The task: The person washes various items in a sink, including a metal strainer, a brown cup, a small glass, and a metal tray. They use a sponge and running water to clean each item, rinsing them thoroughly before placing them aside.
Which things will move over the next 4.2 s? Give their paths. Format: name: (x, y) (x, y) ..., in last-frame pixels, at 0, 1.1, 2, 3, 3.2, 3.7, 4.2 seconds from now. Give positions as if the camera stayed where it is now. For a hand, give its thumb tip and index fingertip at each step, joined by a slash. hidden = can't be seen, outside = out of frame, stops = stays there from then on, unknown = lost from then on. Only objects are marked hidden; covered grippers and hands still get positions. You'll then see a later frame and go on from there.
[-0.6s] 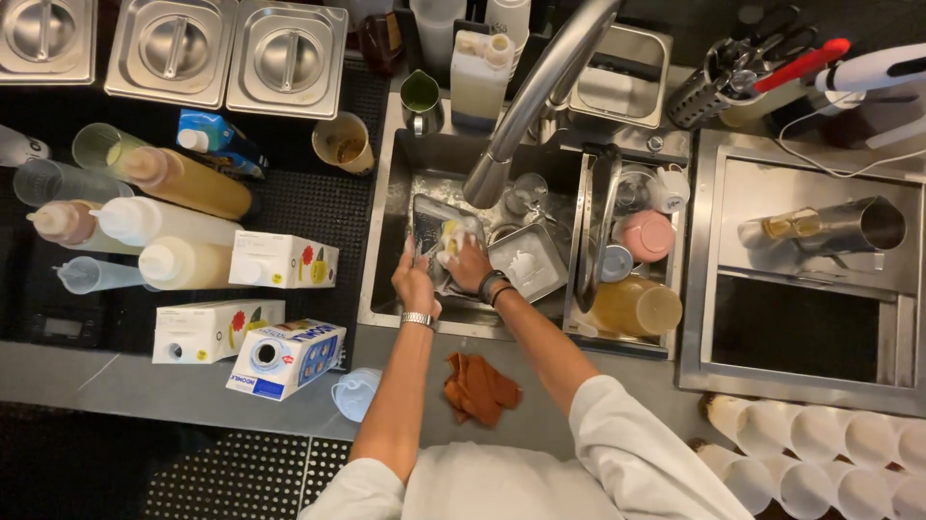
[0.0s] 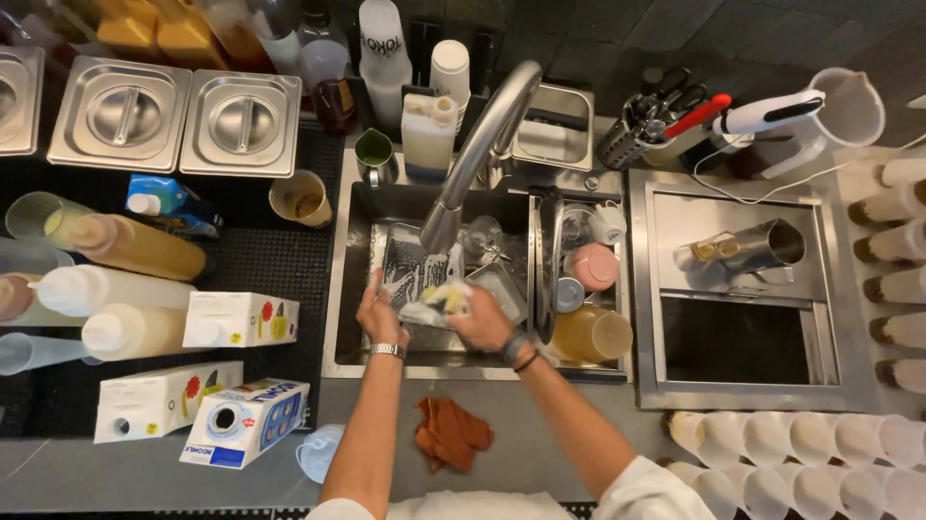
rectangular metal tray: (420, 279) (430, 274) (422, 273) (398, 263) (407, 267) (420, 276) (419, 276)
yellow soapy sponge: (446, 299) (534, 138) stops
left hand: (385, 294)/(377, 270) (394, 286)/(387, 259) (405, 234)/(416, 260) (363, 247)/(377, 276) (366, 245)/(380, 275) (343, 246)/(361, 274) (363, 281)/(376, 291)
right hand: (442, 324)/(440, 300) (478, 221)/(489, 216) (420, 243)/(431, 255) (402, 276)/(388, 259) (428, 256)/(419, 245) (474, 254)/(466, 255) (464, 267)/(457, 266)

